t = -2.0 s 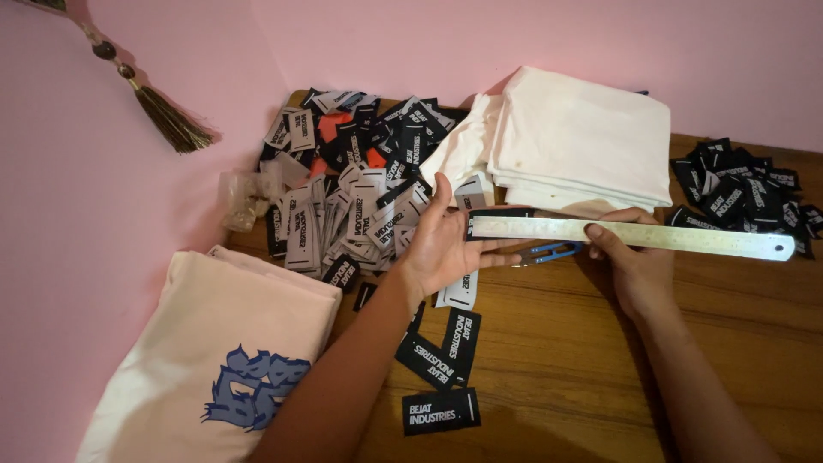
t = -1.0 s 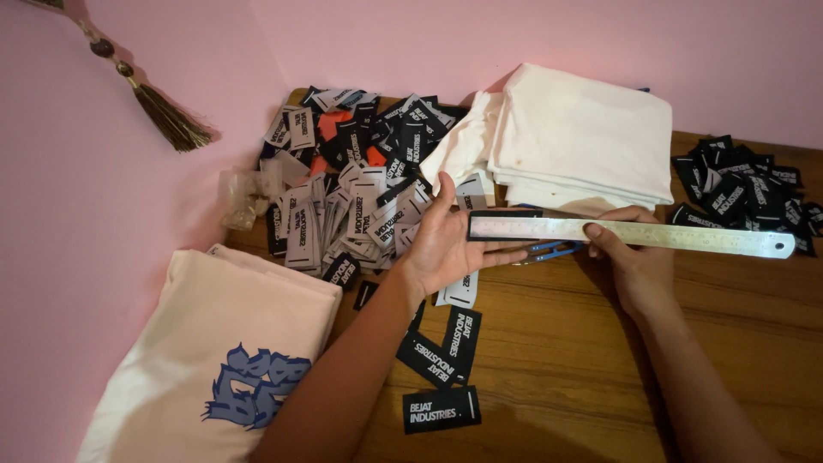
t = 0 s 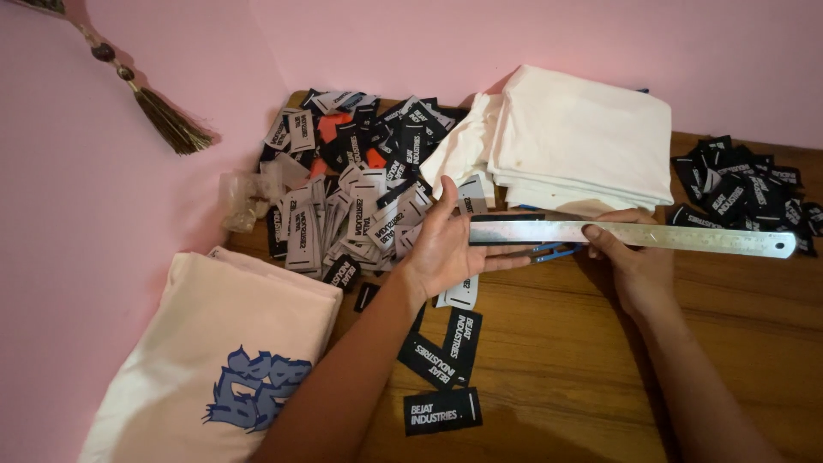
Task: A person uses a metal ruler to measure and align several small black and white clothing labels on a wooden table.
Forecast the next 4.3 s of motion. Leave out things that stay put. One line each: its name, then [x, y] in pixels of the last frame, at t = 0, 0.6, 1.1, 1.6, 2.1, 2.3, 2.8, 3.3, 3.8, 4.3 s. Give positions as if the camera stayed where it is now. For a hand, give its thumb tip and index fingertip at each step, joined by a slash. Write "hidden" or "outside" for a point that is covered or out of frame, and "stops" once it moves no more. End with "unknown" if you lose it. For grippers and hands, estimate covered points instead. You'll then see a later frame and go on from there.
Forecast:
metal ruler: [633, 237] [633, 236] [633, 237] [634, 236] [634, 236] [634, 236] [642, 233] [647, 230] stops
black clothing label: [507, 226] [507, 226] [507, 226] [507, 226] [507, 226] [507, 225] [497, 218] [496, 213] [495, 221] [496, 225]
left hand: [445, 176]/[524, 202] [446, 175]/[530, 205] [446, 175]/[533, 204] [447, 174]/[535, 202] [447, 175]/[532, 202] [446, 175]/[533, 205] [442, 176]/[466, 173] [435, 172]/[485, 175] [452, 177]/[495, 183] [464, 181]/[507, 185]
right hand: [587, 230]/[595, 224] [588, 230]/[595, 225] [587, 230]/[595, 225] [588, 229]/[595, 226] [588, 228]/[596, 226] [586, 229]/[596, 225] [599, 220]/[606, 221] [608, 215]/[619, 215] [600, 216]/[612, 221] [602, 217]/[612, 220]

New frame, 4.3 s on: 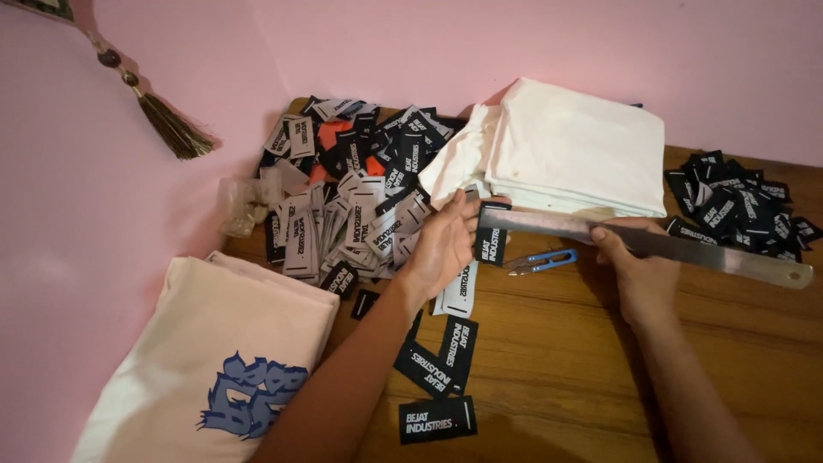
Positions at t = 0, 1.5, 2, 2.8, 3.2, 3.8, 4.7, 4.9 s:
metal ruler: [643, 243] [643, 243] [635, 249] [673, 174] [661, 133] [722, 127] [709, 191] [718, 170]
black clothing label: [492, 234] [493, 232] [483, 232] [481, 228] [497, 205] [517, 190] [495, 185] [489, 174]
blue thread snips: [543, 261] [543, 261] [543, 261] [541, 269] [540, 264] [535, 221] hidden hidden
left hand: [461, 191]/[503, 195] [474, 199]/[507, 197] [490, 216]/[499, 205] [479, 199]/[485, 186] [495, 173]/[494, 170] [519, 162]/[522, 147] [503, 163]/[514, 152] [495, 148]/[504, 137]
right hand: [596, 228]/[606, 231] [591, 228]/[602, 230] [584, 235]/[588, 243] [531, 281]/[547, 268] [525, 298]/[539, 284] [521, 273]/[527, 231] [524, 271]/[541, 230] [525, 270]/[533, 237]

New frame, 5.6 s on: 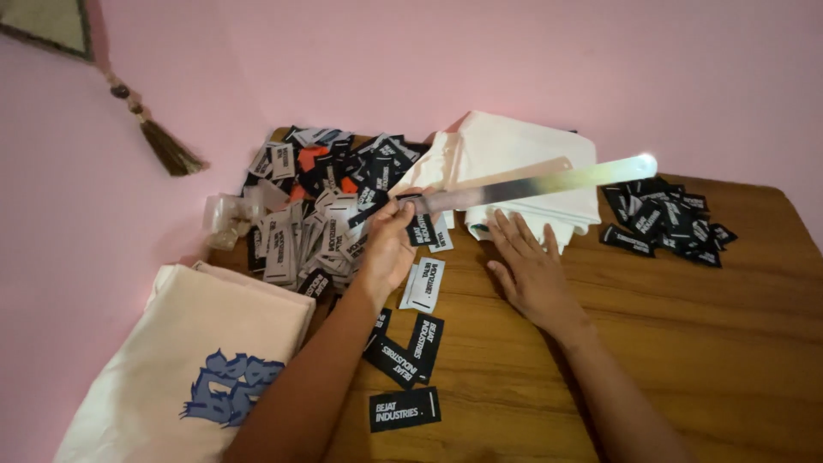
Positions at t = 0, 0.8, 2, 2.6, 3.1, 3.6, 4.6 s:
metal ruler: [534, 186] [538, 222] [545, 224] [590, 256] [554, 222] [562, 274] [588, 203]
black clothing label: [417, 221] [430, 227] [432, 234] [457, 242] [440, 226] [455, 232] [556, 196]
left hand: [410, 205]/[415, 194] [430, 211]/[438, 198] [433, 218]/[444, 205] [445, 228]/[456, 216] [428, 207]/[441, 191] [436, 213]/[456, 198] [439, 214]/[452, 220]
right hand: [489, 263]/[484, 225] [576, 220]/[569, 210] [582, 218]/[575, 212] [470, 292]/[462, 265] [494, 271]/[486, 253] [486, 283]/[479, 255] [583, 221]/[589, 193]

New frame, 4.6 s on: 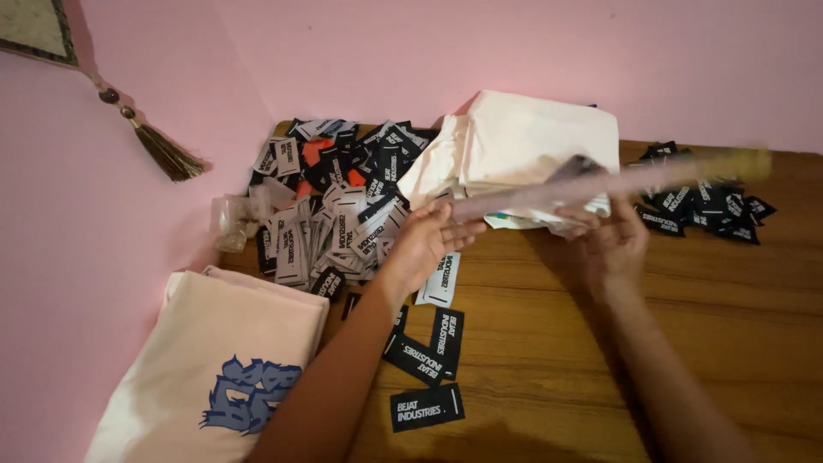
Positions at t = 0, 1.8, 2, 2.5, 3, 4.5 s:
metal ruler: [611, 184] [537, 129] [536, 123] [568, 213] [584, 213] [579, 216]
left hand: [450, 203]/[464, 209] [421, 186]/[428, 190] [417, 187]/[425, 192] [446, 207]/[460, 208] [457, 237]/[445, 227] [456, 208]/[458, 206]

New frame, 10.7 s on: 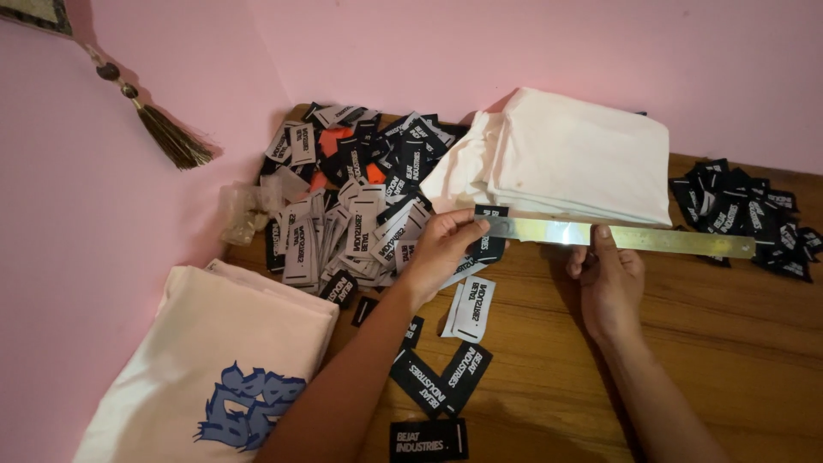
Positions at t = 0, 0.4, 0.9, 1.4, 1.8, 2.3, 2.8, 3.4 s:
left hand: [489, 220]/[499, 216] [486, 223]/[497, 220] [484, 219]/[491, 218] [489, 220]/[498, 219] [487, 219]/[496, 222] [487, 220]/[495, 224] [488, 220]/[494, 228] [489, 220]/[491, 231]

